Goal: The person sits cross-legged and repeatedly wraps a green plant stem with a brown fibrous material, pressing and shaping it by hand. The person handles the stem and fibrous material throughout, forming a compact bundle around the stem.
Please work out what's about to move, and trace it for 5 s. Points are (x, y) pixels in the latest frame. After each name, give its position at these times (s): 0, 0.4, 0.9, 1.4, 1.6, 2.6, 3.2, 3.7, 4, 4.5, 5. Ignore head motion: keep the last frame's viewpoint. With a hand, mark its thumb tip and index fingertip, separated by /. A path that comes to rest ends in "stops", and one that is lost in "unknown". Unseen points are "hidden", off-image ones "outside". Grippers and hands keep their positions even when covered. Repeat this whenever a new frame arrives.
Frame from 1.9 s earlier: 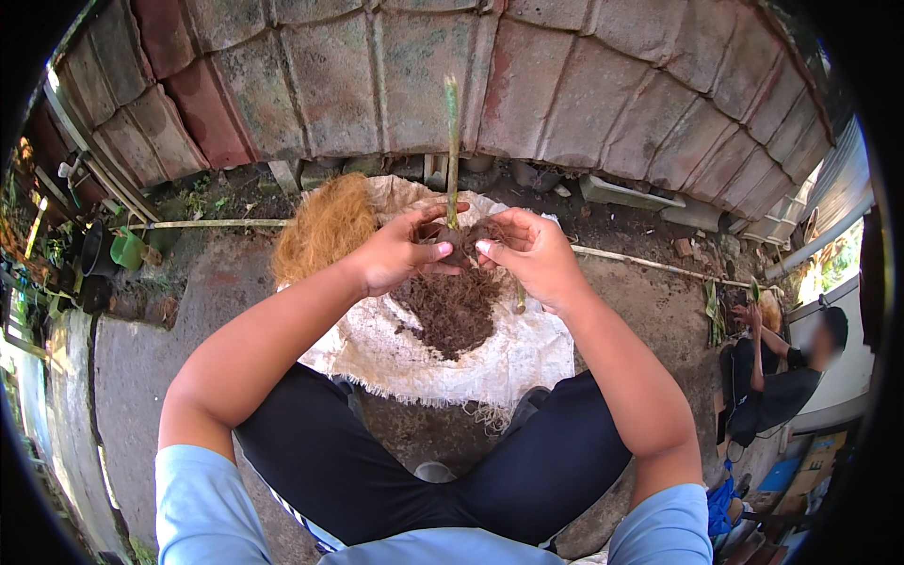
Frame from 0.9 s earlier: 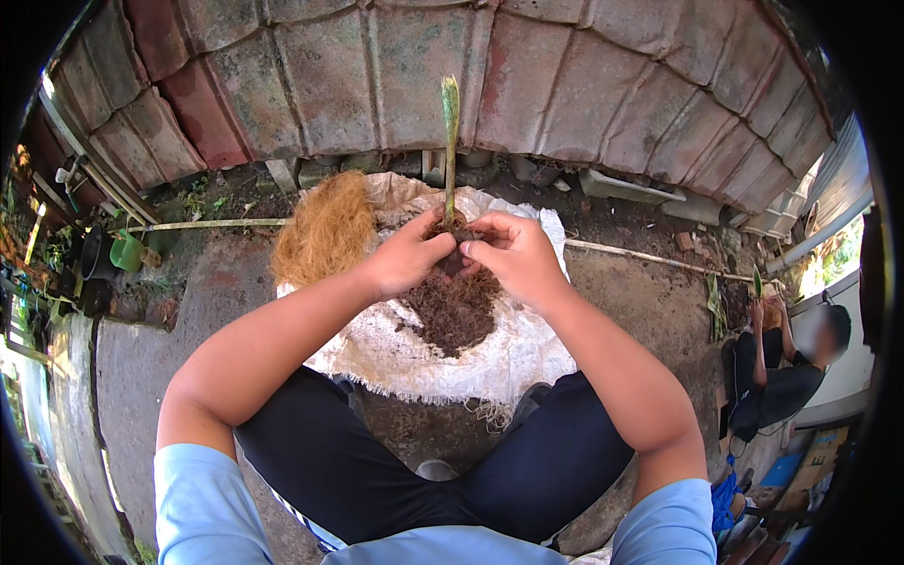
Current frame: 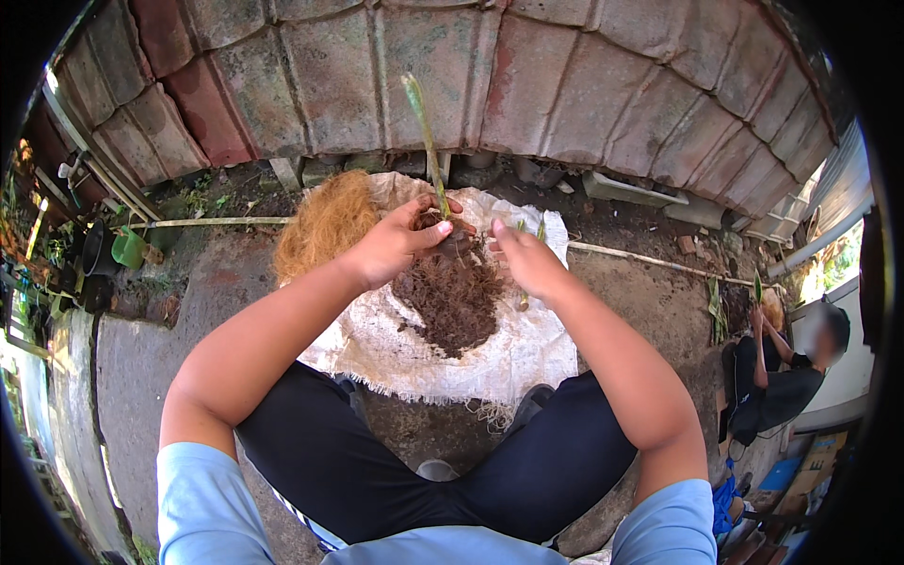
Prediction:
snake plant cutting with soil ball: (434, 167) (418, 172) (419, 178) (424, 174) (437, 178) (444, 180) (459, 183) (420, 188) (424, 190) stops
left hand: (449, 224)/(456, 210) (457, 222)/(465, 210) (461, 231)/(468, 219) (434, 200)/(450, 203) (444, 214)/(454, 221) (457, 229)/(466, 232) (466, 239)/(472, 235) (437, 206)/(445, 198) (442, 211)/(450, 202) (443, 220)/(451, 210) (450, 226)/(457, 213)
right hand: (489, 229)/(486, 239) (475, 225)/(456, 229) (473, 233)/(456, 235) (467, 241)/(442, 240) (457, 255)/(437, 252) (455, 260)/(446, 270) (450, 273)/(448, 267) (481, 247)/(460, 231) (479, 248)/(462, 239) (472, 247)/(452, 250) (460, 259)/(456, 258)

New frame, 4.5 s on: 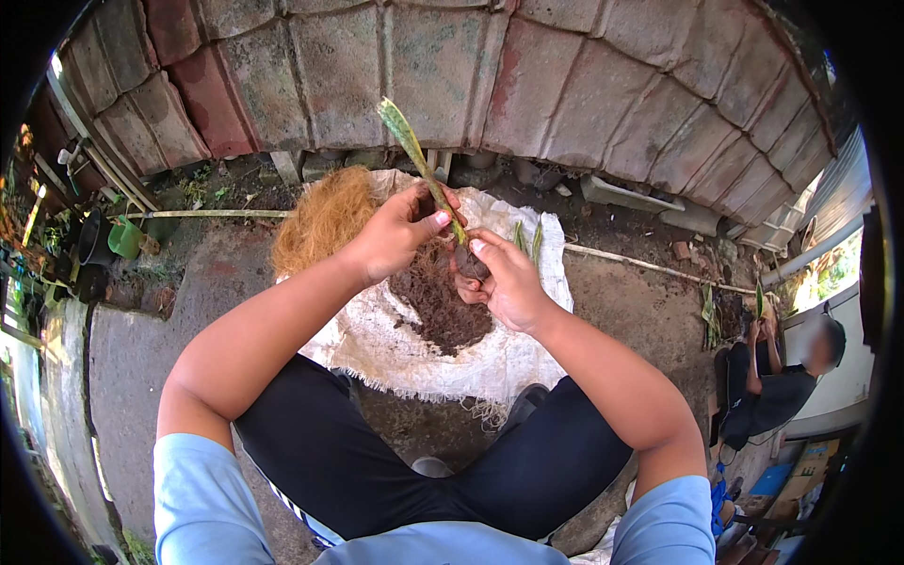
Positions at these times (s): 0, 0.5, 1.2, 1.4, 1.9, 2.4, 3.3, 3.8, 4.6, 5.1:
snake plant cutting with soil ball: (431, 182) (435, 181) (425, 189) (425, 188) (449, 202) (449, 197) (447, 191) (432, 176) (430, 176) (421, 167)
left hand: (450, 216)/(458, 207) (457, 222)/(464, 210) (443, 198)/(456, 212) (446, 198)/(458, 212) (465, 235)/(468, 236) (460, 236)/(465, 234) (459, 239)/(462, 242) (439, 207)/(440, 212) (444, 211)/(438, 216) (433, 200)/(434, 197)
right hand: (478, 244)/(457, 246) (465, 255)/(461, 255) (471, 240)/(457, 245) (475, 239)/(461, 243) (440, 267)/(446, 289) (442, 270)/(444, 284) (445, 284)/(440, 262) (473, 289)/(480, 291) (452, 319)/(460, 308) (457, 275)/(455, 264)

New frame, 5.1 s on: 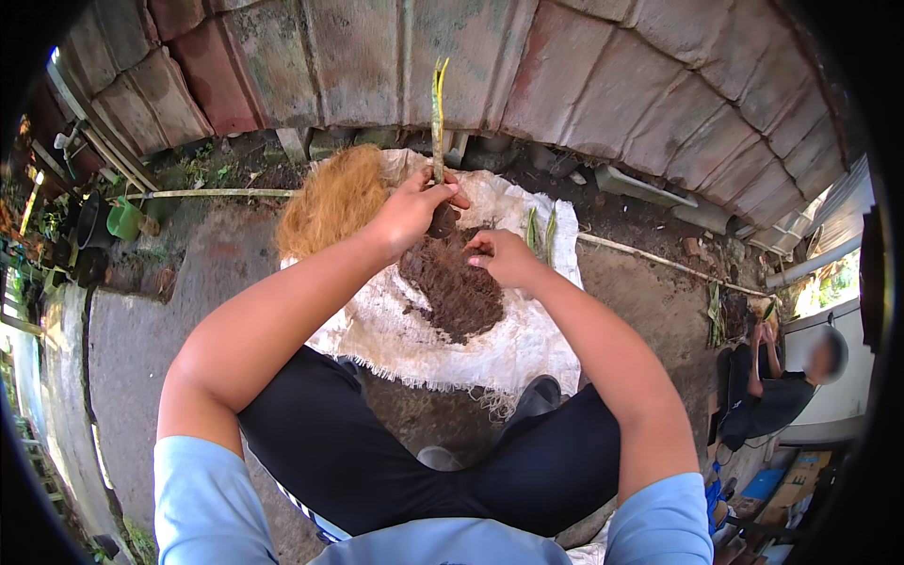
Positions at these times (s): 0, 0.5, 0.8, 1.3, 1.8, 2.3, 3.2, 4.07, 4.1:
snake plant cutting with soil ball: (438, 148) (439, 145) (450, 151) (453, 149) (472, 157) (494, 158) (500, 163) (449, 146) (450, 146)
small clump of brown soil: (476, 253) (498, 243) (504, 234) (506, 227) (495, 234) hidden hidden hidden hidden
left hand: (451, 185)/(450, 181) (451, 196)/(454, 180) (460, 206)/(465, 186) (458, 200)/(473, 191) (463, 207)/(480, 197) (479, 201)/(491, 208) (483, 245)/(498, 227) (455, 208)/(472, 198) (458, 207)/(474, 196)
right hand: (469, 262)/(467, 251) (506, 239)/(505, 233) (509, 233)/(521, 230) (503, 224)/(525, 223) (500, 241)/(497, 233) (503, 229)/(504, 217) (513, 251)/(508, 238) (529, 256)/(521, 245) (524, 252)/(518, 243)

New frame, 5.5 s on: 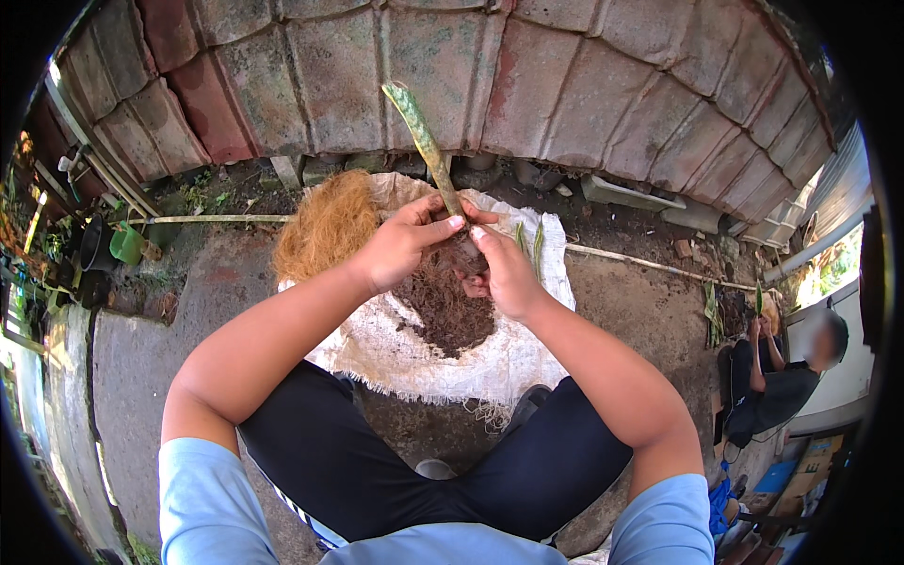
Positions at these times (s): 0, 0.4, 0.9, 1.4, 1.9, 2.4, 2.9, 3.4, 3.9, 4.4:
snake plant cutting with soil ball: (439, 174) (433, 178) (434, 174) (436, 181) (440, 175) (433, 177) (429, 177) (433, 180) (422, 179) (415, 201)
left hand: (461, 216)/(476, 215) (457, 229)/(469, 222) (460, 234)/(473, 226) (465, 240)/(478, 228) (454, 227)/(468, 229) (460, 234)/(473, 224) (452, 222)/(457, 218) (461, 228)/(468, 225) (457, 217)/(459, 220) (459, 227)/(460, 226)
right hand: (475, 231)/(453, 243) (459, 256)/(451, 262) (458, 262)/(451, 264) (469, 254)/(459, 257) (453, 266)/(439, 257) (458, 265)/(450, 266) (453, 266)/(446, 268) (458, 258)/(453, 260) (453, 247)/(457, 239) (484, 234)/(479, 238)

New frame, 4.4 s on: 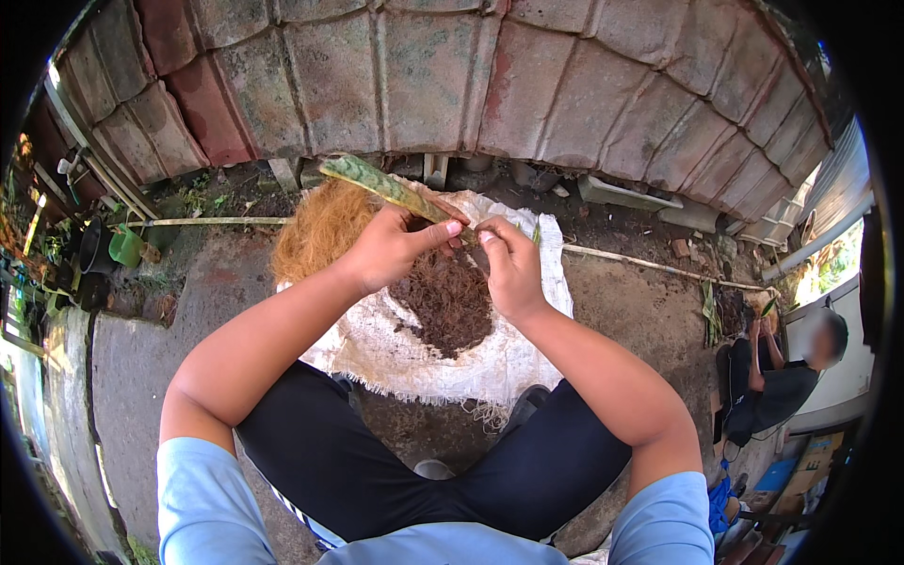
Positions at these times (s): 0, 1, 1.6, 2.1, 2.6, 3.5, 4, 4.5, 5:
snake plant cutting with soil ball: (412, 202) (413, 184) (422, 192) (423, 197) (431, 199) (429, 195) (429, 196) (432, 198) (448, 213)
left hand: (456, 228)/(457, 226) (443, 207)/(447, 201) (442, 209)/(448, 207) (441, 216)/(447, 208) (450, 235)/(459, 223) (443, 225)/(456, 209) (439, 222)/(449, 208) (440, 226)/(452, 211) (454, 246)/(466, 233)
right hand: (481, 235)/(476, 238) (476, 233)/(467, 228) (482, 230)/(462, 240) (457, 260)/(448, 258) (452, 268)/(449, 266) (482, 251)/(456, 262) (467, 256)/(450, 261) (458, 263)/(450, 267) (462, 270)/(458, 270)

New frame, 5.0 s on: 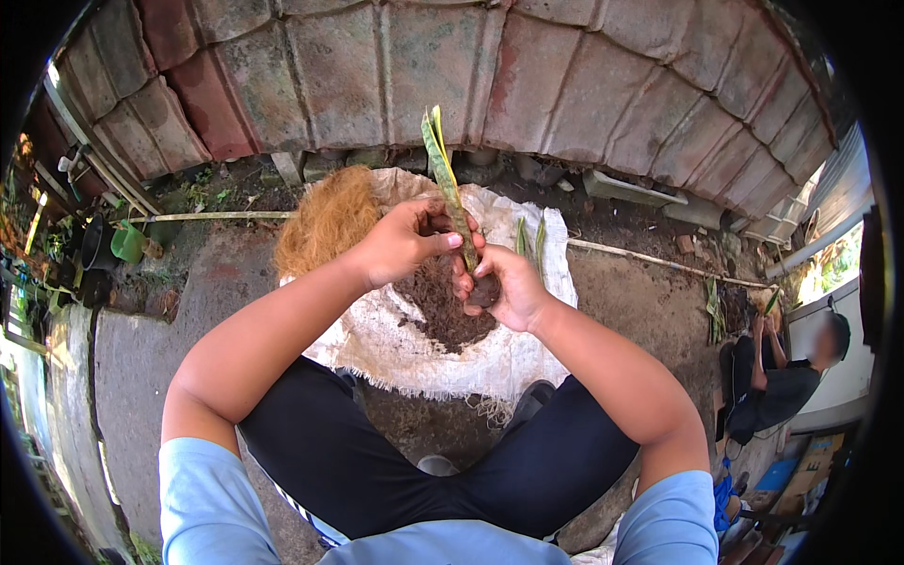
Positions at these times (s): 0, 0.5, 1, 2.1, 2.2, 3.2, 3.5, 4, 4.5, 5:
snake plant cutting with soil ball: (455, 206) (448, 197) (454, 195) (427, 175) (419, 181) (419, 176) (402, 170) (430, 167) (450, 178) (467, 168)
small clump of brown soil: hidden hidden hidden hidden hidden (478, 296) (471, 244) (486, 233) (483, 233) (477, 237)
left hand: (461, 240)/(473, 227) (454, 208)/(463, 215) (464, 225)/(466, 219) (427, 198)/(435, 202) (425, 198)/(432, 204) (419, 193)/(420, 193) (415, 182)/(421, 187) (437, 220)/(446, 201) (448, 222)/(450, 213) (454, 240)/(459, 215)
right hand: (469, 264)/(464, 265) (456, 249)/(457, 251) (451, 255)/(459, 271) (490, 290)/(489, 291) (493, 320)/(496, 314) (476, 294)/(470, 288) (465, 251)/(464, 247) (482, 241)/(478, 230) (488, 231)/(487, 225) (483, 237)/(484, 229)

